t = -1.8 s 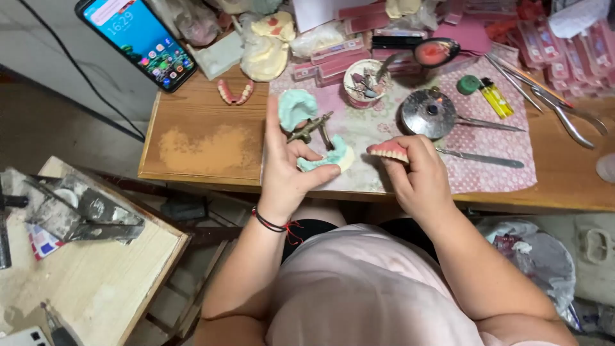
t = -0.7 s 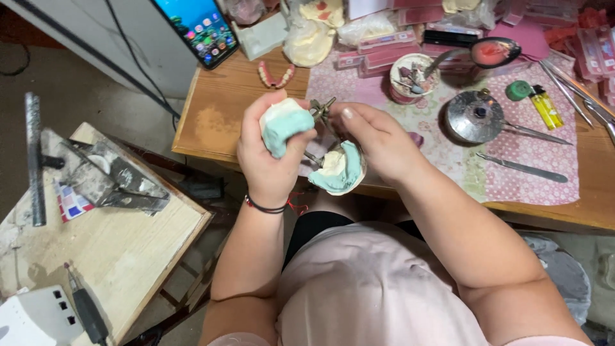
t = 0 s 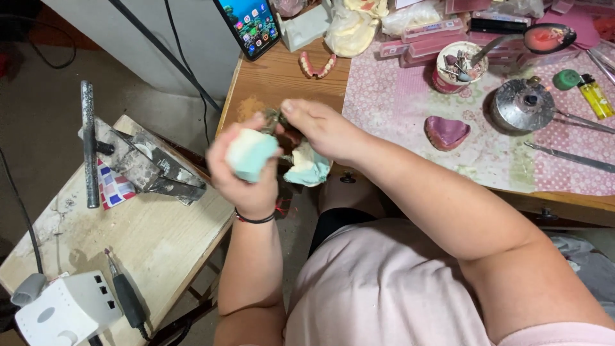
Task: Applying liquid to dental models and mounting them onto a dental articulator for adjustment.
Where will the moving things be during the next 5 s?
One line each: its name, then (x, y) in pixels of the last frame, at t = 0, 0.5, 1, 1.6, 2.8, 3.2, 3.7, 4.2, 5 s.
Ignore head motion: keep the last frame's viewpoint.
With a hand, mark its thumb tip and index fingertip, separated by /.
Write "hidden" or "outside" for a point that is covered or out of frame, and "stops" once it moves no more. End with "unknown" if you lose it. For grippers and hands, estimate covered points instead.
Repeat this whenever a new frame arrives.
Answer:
articulator base frame with teal lower dental cast: (306, 163) (269, 121) (277, 114) stops
articulator top arm with teal upper dental cast: (253, 151) (153, 175) (347, 127) (377, 103) stops
upper denture with purple palate plate: (447, 132) (447, 132) (441, 127) (434, 122) (444, 124) stops
U-shaped pink lower denture: (318, 68) (318, 68) (318, 68) (318, 68) (318, 68) (328, 66) (301, 47) (285, 111) (286, 115)
left hand: (279, 143)/(235, 125) (144, 185)/(139, 158) (365, 135)/(339, 99) (379, 122)/(353, 98) (528, 213)/(515, 217) (319, 65)/(333, 58) (306, 65)/(298, 68) (278, 131)/(273, 123) (281, 135)/(274, 114)
right hand: (284, 102)/(282, 131) (259, 61)/(259, 79) (410, 138)/(411, 108) (442, 140)/(441, 117) (524, 193)/(482, 206) (581, 289)/(595, 298) (530, 243)/(517, 229) (356, 190)/(350, 187) (297, 124)/(282, 119)

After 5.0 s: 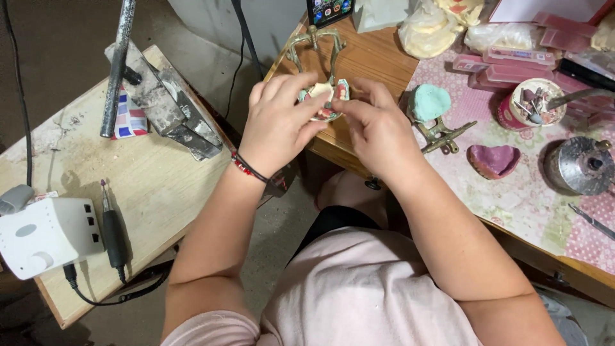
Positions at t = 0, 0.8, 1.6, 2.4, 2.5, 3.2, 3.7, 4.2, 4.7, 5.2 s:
articulator base frame with teal lower dental cast: (320, 90) (328, 108) (357, 126) (329, 100) (332, 100) (339, 90) stops
U-shaped pink lower denture: (332, 100) (333, 131) (355, 145) (337, 113) (341, 110) (341, 107) (348, 87) (370, 81) (446, 125) (439, 123)
translucent plastic alcohol torch bottle: hidden hidden hidden hidden hidden outside outside outside (512, 192) (516, 187)
left hand: (327, 121)/(327, 98) (324, 139)/(306, 116) (348, 165)/(326, 130) (337, 124)/(306, 96) (339, 118)/(304, 94) (359, 124)/(365, 109) (367, 109)/(366, 102) (408, 116)/(405, 93) (480, 155)/(479, 137) (468, 149)/(465, 136)
right hand: (348, 116)/(334, 105) (345, 131)/(350, 108) (374, 152)/(399, 128) (353, 107)/(355, 85) (361, 104)/(361, 80) (503, 228)/(512, 217) outside outside (481, 220)/(538, 182) (489, 195)/(544, 174)

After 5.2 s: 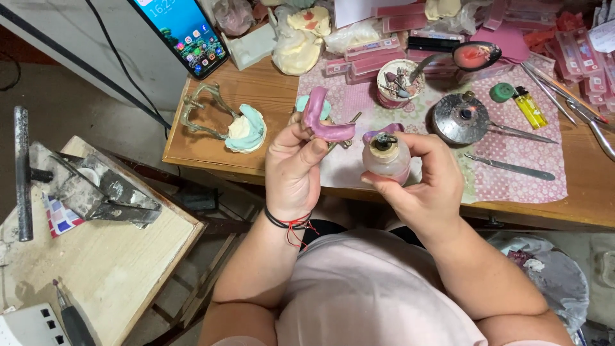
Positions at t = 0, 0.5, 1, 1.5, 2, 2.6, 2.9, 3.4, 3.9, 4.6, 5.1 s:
U-shaped pink lower denture: (321, 123) (317, 123) (321, 125) (318, 122) (259, 122) (230, 130) (183, 142) (245, 111) (238, 120) (239, 122) (237, 131)
translucent plastic alcohol torch bottle: (386, 158) (384, 160) (381, 159) (423, 160) outside outside outside hidden hidden hidden hidden
left hand: (322, 142)/(320, 132) (317, 144)/(315, 131) (325, 142)/(321, 140) (324, 137)/(317, 128) (270, 141)/(255, 104) (243, 151)/(220, 107) (194, 154)/(170, 119) (251, 128)/(245, 119) (238, 133)/(235, 135) (243, 136)/(237, 129) (231, 144)/(217, 139)
right hand: (366, 172)/(397, 140) (366, 174)/(393, 145) (365, 167)/(389, 141) (406, 172)/(439, 141) outside outside outside (347, 138)/(333, 135) (266, 118)/(256, 110) (247, 130)/(244, 127) (243, 126)/(255, 130)

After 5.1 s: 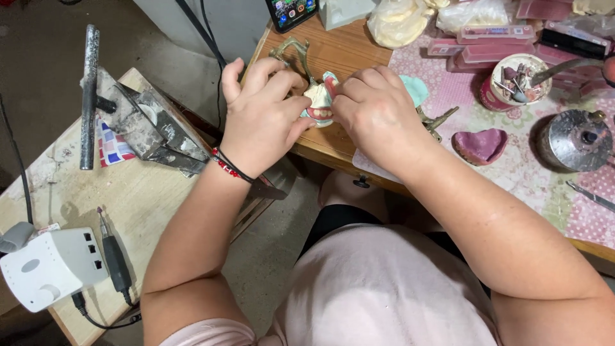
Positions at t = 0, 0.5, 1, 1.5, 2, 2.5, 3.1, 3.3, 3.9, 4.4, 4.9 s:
left hand: (311, 119)/(301, 111) (307, 101)/(303, 116) (312, 110)/(306, 108) (312, 113)/(305, 117) (313, 119)/(305, 117) (313, 113)/(306, 114) (312, 117)/(309, 114) (315, 117)/(310, 112) (334, 78)/(338, 71) (330, 72)/(316, 82) (333, 110)/(317, 115)
right hand: (332, 101)/(345, 110) (335, 103)/(344, 111) (330, 105)/(346, 110) (332, 107)/(345, 111) (329, 111)/(342, 110) (334, 112)/(342, 111) (330, 110)/(344, 110) (331, 112)/(343, 110) (339, 105)/(350, 114) (343, 108)/(349, 110) (331, 108)/(347, 109)

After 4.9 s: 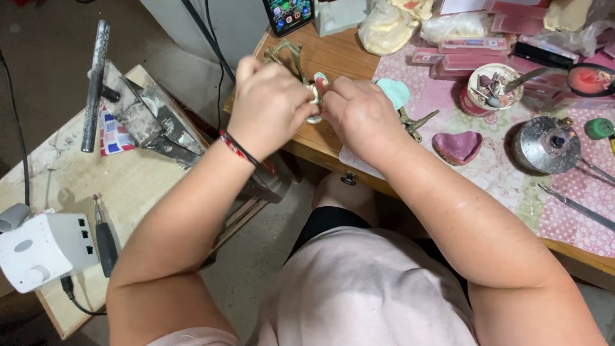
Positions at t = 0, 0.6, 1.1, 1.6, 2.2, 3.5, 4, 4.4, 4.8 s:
upper denture with purple palate plate: (457, 147) (457, 147) (457, 147) (457, 147) (457, 147) (457, 147) (457, 147) (457, 147) (470, 157)
U-shaped pink lower denture: (318, 98) (316, 101) (304, 88) (309, 94) stops
left hand: (320, 106)/(305, 110) (308, 98)/(304, 109) (284, 102)/(293, 89) (276, 113)/(290, 88) (414, 162)/(413, 92) (477, 178)/(484, 121) (465, 182)/(476, 116) (462, 183)/(474, 117) (487, 178)/(486, 136)
right hand: (318, 104)/(333, 105) (318, 103)/(335, 106) (317, 194)/(349, 144) (288, 219)/(283, 211) (550, 231)/(555, 228) (582, 196)/(591, 175) outside outside (580, 232)/(610, 204)

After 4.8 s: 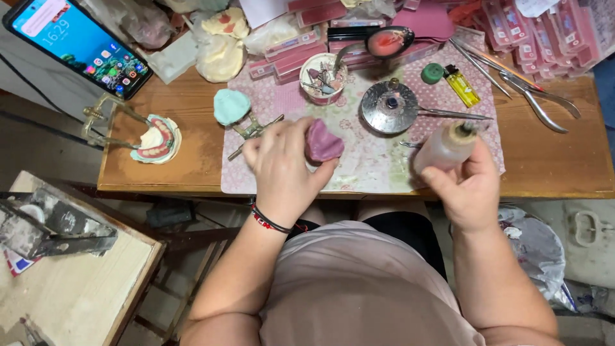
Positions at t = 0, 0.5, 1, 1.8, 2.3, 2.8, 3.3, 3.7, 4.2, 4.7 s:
upper denture with purple palate plate: (324, 142) (337, 144) (339, 148) (333, 142) (323, 131) (329, 121) (329, 127) stops
translucent plastic alcohol torch bottle: (446, 150) (374, 169) (384, 162) (379, 175) (410, 150) (410, 140) (407, 140) (386, 162) (364, 163) (356, 168)
left hand: (337, 158)/(315, 123) (341, 171)/(334, 115) (334, 172)/(340, 122) (339, 173)/(327, 112) (331, 160)/(312, 104) (341, 145)/(321, 91) (341, 150)/(316, 99) (338, 151)/(310, 100) stops
right hand: (428, 172)/(444, 137) (361, 193)/(381, 148) (371, 180)/(390, 146) (372, 186)/(383, 159) (422, 147)/(424, 138) (427, 138)/(424, 131) (425, 142)/(425, 132) (383, 192)/(399, 147) (359, 187)/(376, 149) (354, 190)/(367, 159)

